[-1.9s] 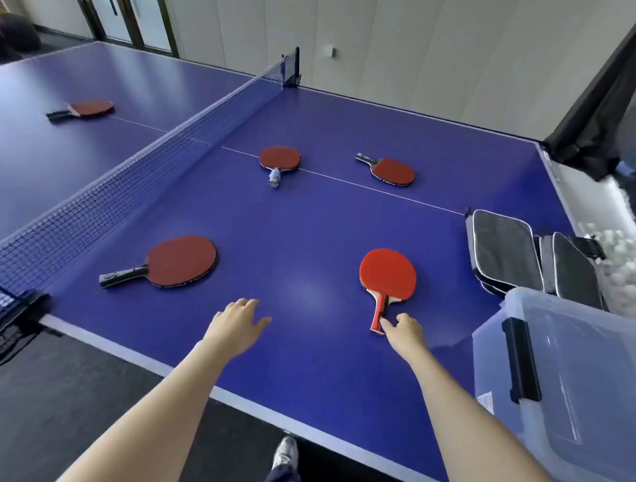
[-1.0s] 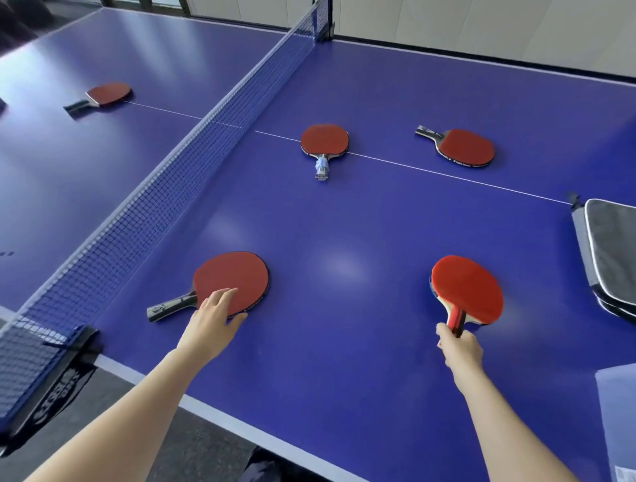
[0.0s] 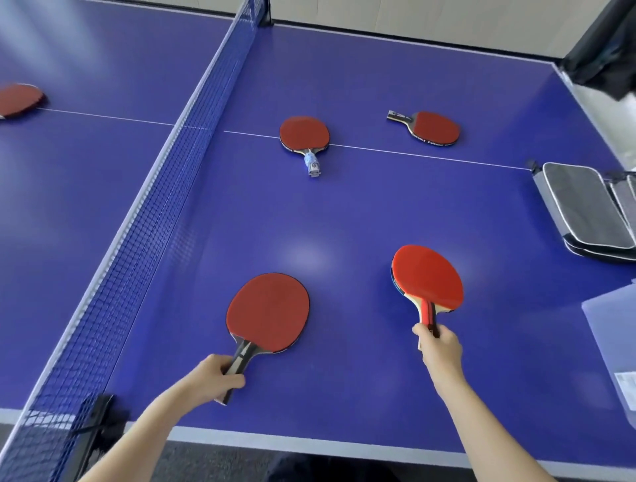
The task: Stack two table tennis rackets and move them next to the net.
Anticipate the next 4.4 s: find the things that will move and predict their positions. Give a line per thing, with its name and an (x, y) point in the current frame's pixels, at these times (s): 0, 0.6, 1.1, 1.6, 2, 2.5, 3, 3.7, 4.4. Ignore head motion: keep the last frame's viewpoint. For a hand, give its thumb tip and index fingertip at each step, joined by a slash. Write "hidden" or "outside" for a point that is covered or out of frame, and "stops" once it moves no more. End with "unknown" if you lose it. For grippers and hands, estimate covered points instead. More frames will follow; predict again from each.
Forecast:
bright red racket with red and black handle: (427, 285) (426, 304) (369, 307) (348, 311) (348, 312) (345, 313) (274, 313) (178, 318) (177, 319)
dark red racket with black and gray handle: (264, 321) (333, 305) (323, 313) (338, 320) (339, 319) (337, 319) (275, 317) (193, 320) (193, 320)
left hand: (238, 383)/(226, 380) (349, 364)/(340, 371) (346, 366)/(349, 368) (339, 358)/(351, 381) (357, 357)/(354, 364) (354, 365)/(347, 365) (278, 369)/(273, 367) (170, 370)/(171, 366) (169, 384)/(162, 372)
right hand: (416, 325)/(416, 338) (404, 359)/(410, 370) (358, 367)/(365, 375) (338, 365)/(352, 375) (371, 360)/(370, 355) (364, 307)/(370, 310) (296, 309)/(307, 307) (204, 313)/(224, 320) (203, 329)/(223, 319)

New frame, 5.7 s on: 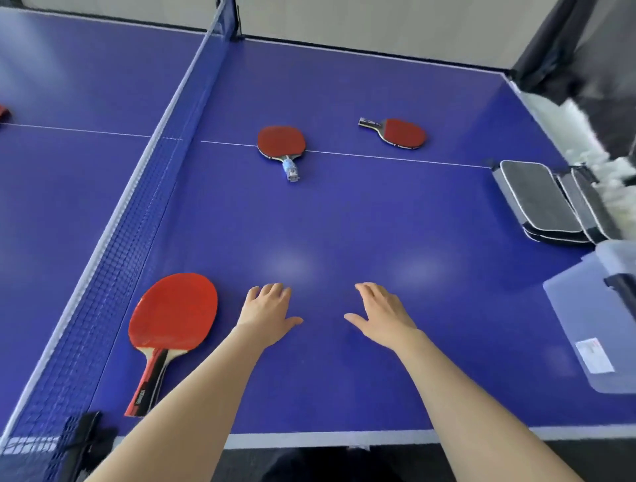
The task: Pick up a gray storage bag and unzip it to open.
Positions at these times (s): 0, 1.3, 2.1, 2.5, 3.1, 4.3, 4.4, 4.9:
gray zippered storage bag with white piping: (591, 205) (591, 205) (591, 205) (591, 205) (591, 205) (621, 186) (629, 181) outside
left hand: (303, 312)/(290, 283) (558, 320)/(527, 287) (614, 228)/(584, 210) outside/(607, 213) (613, 211)/(584, 207) outside/(610, 187) outside/(618, 183) outside
right hand: (346, 310)/(358, 280) (607, 348)/(602, 317) outside outside outside outside outside outside

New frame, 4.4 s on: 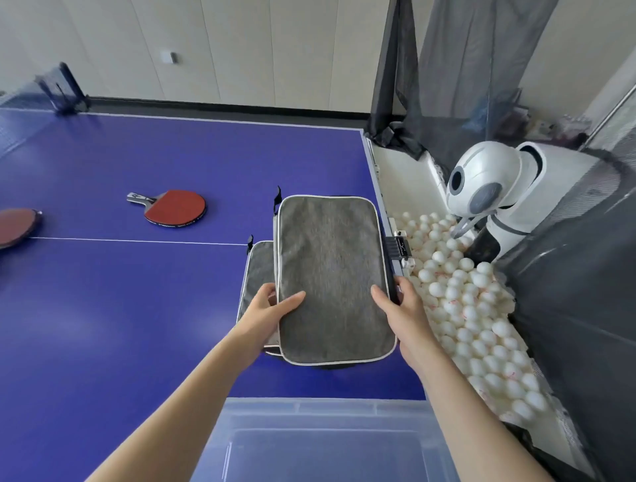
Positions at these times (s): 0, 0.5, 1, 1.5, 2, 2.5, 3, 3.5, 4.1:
gray zippered storage bag with white piping: (333, 279) (212, 300) outside outside outside outside outside outside outside
left hand: (304, 290)/(294, 289) (148, 286)/(147, 284) outside outside outside outside outside outside outside
right hand: (373, 286)/(378, 280) (274, 297)/(283, 281) (36, 364)/(65, 336) outside outside outside outside outside outside

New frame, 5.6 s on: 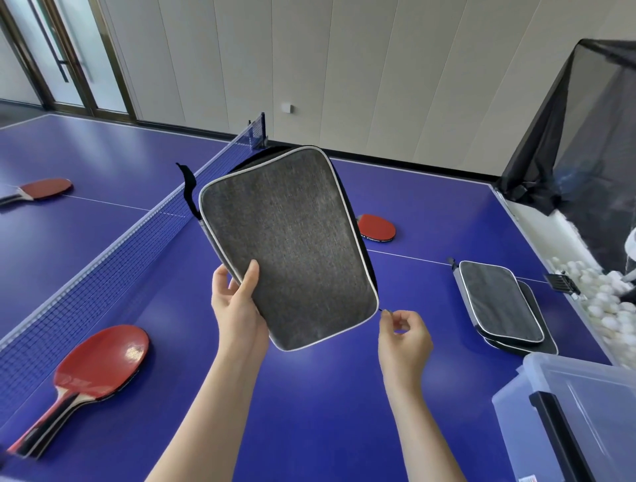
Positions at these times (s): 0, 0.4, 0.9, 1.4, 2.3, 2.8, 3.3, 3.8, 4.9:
gray zippered storage bag with white piping: (289, 247) (296, 237) (306, 239) (287, 235) (295, 252) (339, 339) (347, 351) (339, 363) (303, 395)
left hand: (259, 263)/(250, 263) (264, 255)/(255, 257) (266, 248)/(254, 248) (250, 242)/(238, 247) (257, 253)/(249, 260) (304, 305)/(304, 304) (345, 342)/(313, 313) (346, 353)/(331, 332) (268, 375)/(252, 355)
right hand: (388, 310)/(387, 318) (369, 336)/(368, 341) (350, 347)/(347, 354) (332, 344)/(328, 352) (341, 339)/(339, 340) (393, 325)/(377, 332) (382, 338)/(373, 342) (360, 346)/(353, 346) (350, 389)/(363, 378)

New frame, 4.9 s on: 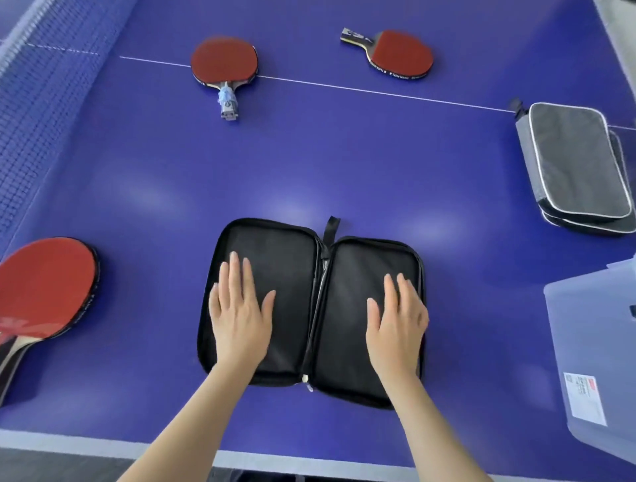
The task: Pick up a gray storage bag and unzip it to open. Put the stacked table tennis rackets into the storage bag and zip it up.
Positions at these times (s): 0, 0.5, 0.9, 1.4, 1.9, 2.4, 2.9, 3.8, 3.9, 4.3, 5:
bright red racket with red and black handle: (36, 301) (36, 301) (36, 301) (36, 301) (45, 301) (60, 299) (70, 296) (329, 286) (351, 293) (376, 297) (377, 299)
dark red racket with black and gray handle: (42, 309) (42, 309) (42, 309) (42, 309) hidden hidden hidden (321, 290) (344, 297) (371, 301) (373, 303)
left hand: (267, 290)/(241, 266) (284, 311)/(268, 279) (287, 307)/(270, 281) (124, 300)/(112, 276) outside (1, 290)/outside (16, 291)/(11, 297) (300, 282)/(282, 282) (328, 285)/(309, 289) (353, 290)/(332, 297) (330, 286)/(306, 278)
right hand: (375, 299)/(390, 281) (349, 316)/(363, 288) (346, 310)/(361, 291) (263, 286)/(280, 264) (102, 288)/(130, 277) (77, 296)/(96, 293) (99, 284)/(106, 282) (366, 279)/(370, 270) (391, 286)/(394, 277) (415, 289)/(416, 286) (414, 295)/(427, 285)

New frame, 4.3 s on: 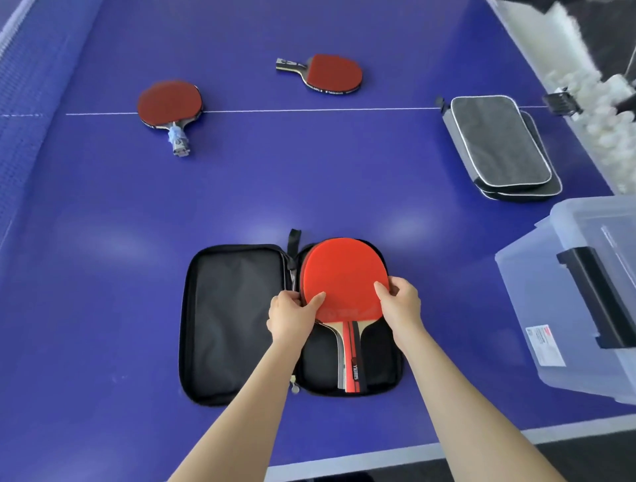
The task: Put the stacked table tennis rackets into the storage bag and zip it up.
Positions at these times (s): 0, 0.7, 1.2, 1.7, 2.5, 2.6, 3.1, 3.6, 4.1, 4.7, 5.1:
gray zippered storage bag with white piping: (292, 322) (292, 322) (294, 321) (316, 330) (351, 316) (347, 316) (349, 315) (351, 320) (353, 296) (287, 236) (267, 231)
left hand: (323, 291)/(304, 302) (300, 292)/(278, 289) (214, 339)/(187, 332) (293, 362)/(262, 307) (382, 336)/(342, 291) (377, 339)/(343, 305) (376, 328)/(346, 296) (328, 297)/(312, 302) (327, 273)/(302, 267) (262, 229)/(230, 251) (244, 227)/(213, 254)
right hand: (379, 279)/(381, 277) (379, 285)/(391, 273) (358, 319)/(360, 290) (341, 291)/(337, 275) (396, 301)/(394, 292) (393, 302)/(395, 291) (374, 303)/(386, 302) (376, 310)/(387, 301) (386, 282)/(394, 271) (324, 343)/(326, 338) (308, 317)/(305, 334)

